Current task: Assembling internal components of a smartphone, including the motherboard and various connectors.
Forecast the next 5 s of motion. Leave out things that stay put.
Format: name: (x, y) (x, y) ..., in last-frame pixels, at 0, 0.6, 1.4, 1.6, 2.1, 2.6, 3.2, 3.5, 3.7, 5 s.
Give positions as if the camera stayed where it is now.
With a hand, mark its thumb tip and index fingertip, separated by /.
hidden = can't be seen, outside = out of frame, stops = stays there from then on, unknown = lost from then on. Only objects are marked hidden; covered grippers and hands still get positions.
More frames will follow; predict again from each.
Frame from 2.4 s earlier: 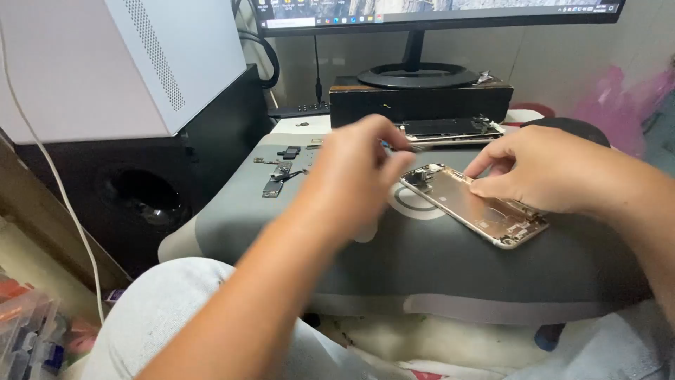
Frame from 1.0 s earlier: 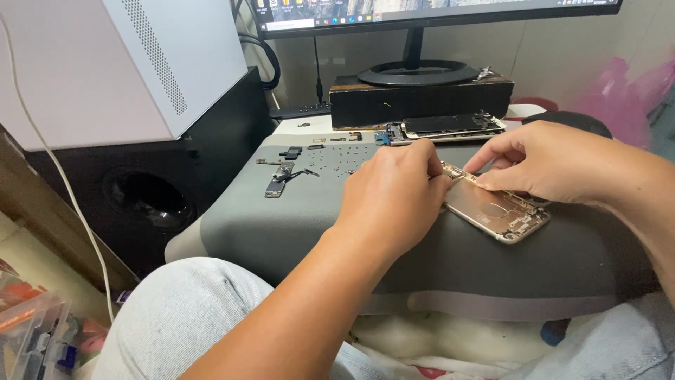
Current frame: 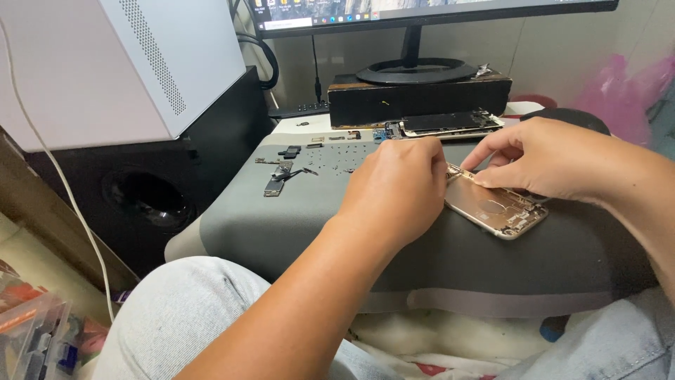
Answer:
black precision screwdriver: hidden (436, 169) hidden hidden hidden hidden (326, 172) (331, 179) (333, 179) (418, 161)
left hand: (430, 165)/(433, 180) (439, 173)/(432, 167) (433, 166)/(431, 174) (439, 170)/(431, 173) (442, 170)/(430, 175) (436, 169)/(433, 181) (327, 179)/(331, 168) (306, 199)/(335, 179) (310, 201)/(338, 181) (410, 163)/(412, 167)

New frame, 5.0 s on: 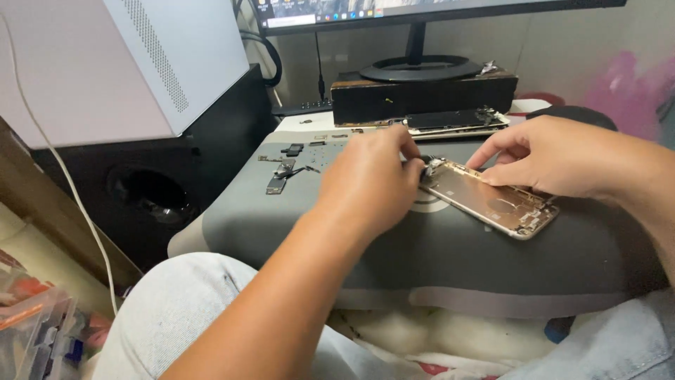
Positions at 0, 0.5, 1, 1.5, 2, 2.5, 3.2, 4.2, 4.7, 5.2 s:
black precision screwdriver: (420, 159) hidden hidden hidden hidden hidden hidden hidden (420, 157) (315, 170)
left hand: (412, 162)/(414, 165) (412, 165)/(418, 175) (414, 167)/(419, 175) (418, 168)/(420, 173) (414, 156)/(411, 175) (409, 158)/(415, 172) (410, 156)/(414, 171) (424, 168)/(418, 167) (409, 164)/(417, 161) (308, 182)/(320, 164)
right hand: (482, 175)/(470, 181) (483, 174)/(471, 180) (483, 174)/(471, 179) (483, 176)/(471, 179) (485, 175)/(470, 178) (485, 176)/(470, 180) (484, 175)/(470, 180) (483, 176)/(470, 179) (483, 179)/(468, 174) (474, 166)/(454, 164)

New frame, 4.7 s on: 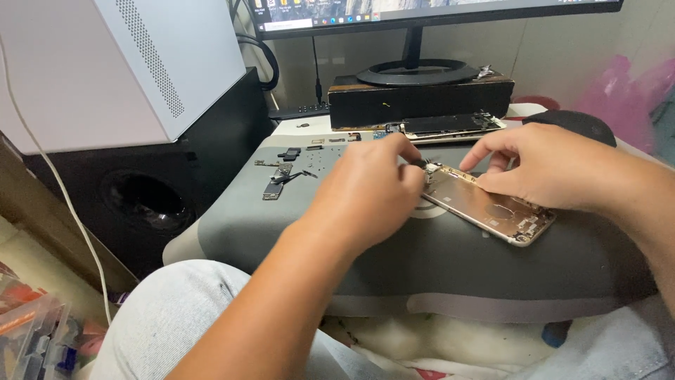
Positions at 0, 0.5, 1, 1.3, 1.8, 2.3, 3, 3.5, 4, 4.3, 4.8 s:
black precision screwdriver: (418, 163) (313, 175) (326, 188) (304, 170) (262, 135) (242, 123) (303, 123) (418, 113) (377, 118) (372, 113) (361, 94)
gold phone back housing: (484, 205) (480, 200) (480, 200) (480, 200) (480, 200) (480, 200) (480, 200) (469, 185) (467, 180) (468, 182) (452, 185)
black flex cable with metal connectors: (430, 173) (430, 173) (430, 173) (430, 173) (430, 173) (430, 173) (430, 173) (430, 173) (430, 173) (430, 173) (407, 187)
left hand: (407, 170)/(415, 166) (305, 187)/(318, 169) (309, 202)/(330, 186) (307, 202)/(327, 174) (272, 138)/(290, 143) (253, 134)/(265, 132) (299, 135)/(313, 133) (404, 116)/(425, 116) (368, 110)/(372, 123) (350, 116)/(365, 116) (352, 90)/(355, 110)
right hand: (481, 184)/(465, 179) (472, 171)/(452, 169) (458, 183)/(475, 220) (459, 176)/(453, 184) (471, 166)/(474, 195) (312, 182)/(318, 178) (511, 168)/(508, 181) (426, 217)/(438, 188) (443, 201)/(435, 172) (444, 204)/(435, 173) (418, 187)/(450, 212)

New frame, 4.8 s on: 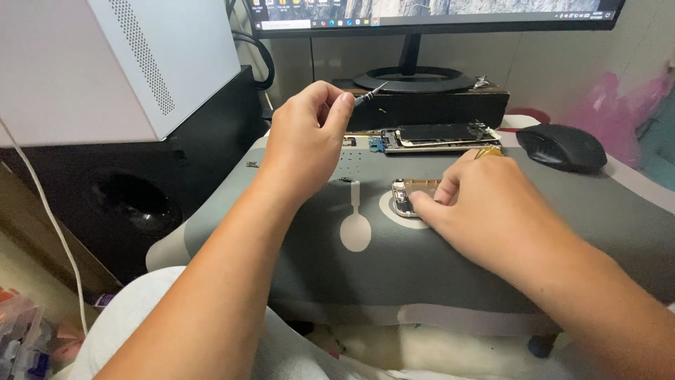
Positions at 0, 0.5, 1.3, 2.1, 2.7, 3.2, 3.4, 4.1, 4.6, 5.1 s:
black precision screwdriver: (359, 100) (368, 115) (364, 97) (268, 111) (272, 95) (275, 81) (335, 65) (302, 81) (245, 78) (241, 77)
gold phone back housing: (448, 198) (445, 202) (455, 201) (457, 199) (457, 199) (460, 197) (463, 194) (377, 111) (327, 79) (324, 77)
black flex cable with metal connectors: (405, 202) (410, 206) (425, 160) (291, 131) (288, 139) stops
left hand: (349, 97)/(351, 117) (353, 112)/(352, 129) (393, 110)/(372, 140) (273, 118)/(256, 132) (283, 145)/(264, 130) (276, 79)/(268, 112) (338, 92)/(333, 98) (308, 104)/(317, 129) (265, 88)/(283, 102) (263, 87)/(280, 100)
right hand: (412, 197)/(444, 224) (425, 193)/(441, 223) (470, 158)/(465, 177) (454, 189)/(457, 167) (452, 192)/(455, 170) (459, 218)/(452, 175) (457, 218)/(455, 171) (448, 137)/(448, 108) (438, 156)/(420, 128) (437, 156)/(419, 125)

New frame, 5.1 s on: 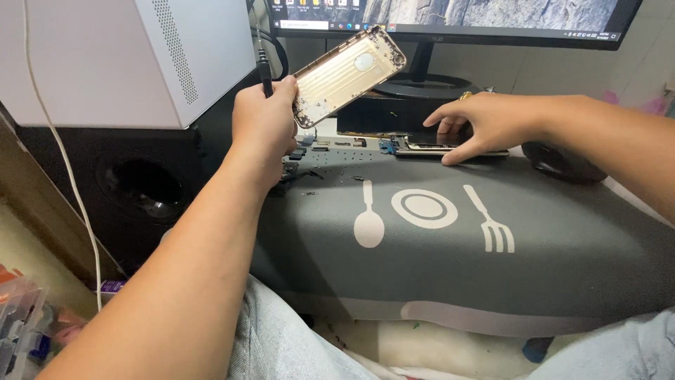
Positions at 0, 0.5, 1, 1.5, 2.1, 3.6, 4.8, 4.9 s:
black precision screwdriver: (265, 72) (269, 77) (272, 77) (287, 79) (468, 115) (363, 75) (345, 75) (343, 76)
gold phone back housing: (346, 77) (347, 83) (345, 86) (350, 95) (482, 130) (442, 87) stops
phone screen assembly: (448, 140) (450, 140) (453, 139) (463, 127) (495, 133) (443, 81) stops
dark phone frame with white label: (447, 152) (447, 152) (447, 152) (447, 152) hidden (447, 147) (482, 209) (482, 209)
blue motherboard: (388, 147) (388, 147) (388, 147) (388, 147) (388, 147) (388, 147) (388, 147) (423, 148)
left hand: (286, 83)/(299, 97) (289, 89)/(299, 101) (288, 91)/(297, 104) (302, 100)/(300, 111) (488, 131)/(460, 142) (385, 79)/(385, 87) (368, 83)/(370, 86) (365, 83)/(369, 85)
right hand: (447, 161)/(429, 129) (450, 161)/(434, 128) (451, 157)/(435, 134) (453, 145)/(439, 102) (480, 87)/(477, 113) (443, 159)/(442, 155) (443, 155)/(439, 144) (437, 158)/(437, 154)

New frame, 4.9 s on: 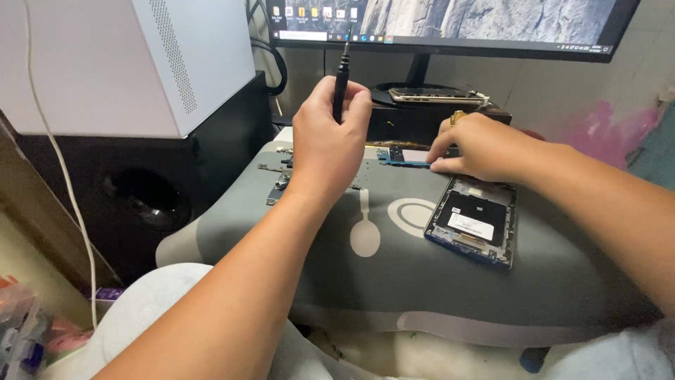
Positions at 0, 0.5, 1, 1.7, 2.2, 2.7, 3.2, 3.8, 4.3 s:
black precision screwdriver: (341, 87) (348, 92) (368, 99) (460, 131) (498, 179) (489, 214) (473, 175) (449, 147) (449, 121)
blue motherboard: (419, 159) (424, 150) (432, 122) (469, 168) (495, 206) (481, 217) (476, 210) (470, 202) (470, 201)
left hand: (362, 94)/(366, 96) (368, 102)/(372, 106) (381, 113)/(398, 126) (475, 153)/(450, 193) (516, 214)/(438, 208) (494, 241)/(444, 240) (485, 207)/(444, 207) (466, 170)/(440, 188) (439, 131)/(432, 150)
right hand: (434, 167)/(434, 162) (441, 154)/(442, 156) (477, 115)/(475, 116) (523, 154)/(506, 151) (538, 166)/(527, 143) (542, 169)/(526, 144) (538, 169)/(526, 151) (537, 170)/(519, 151) (538, 170)/(518, 147)

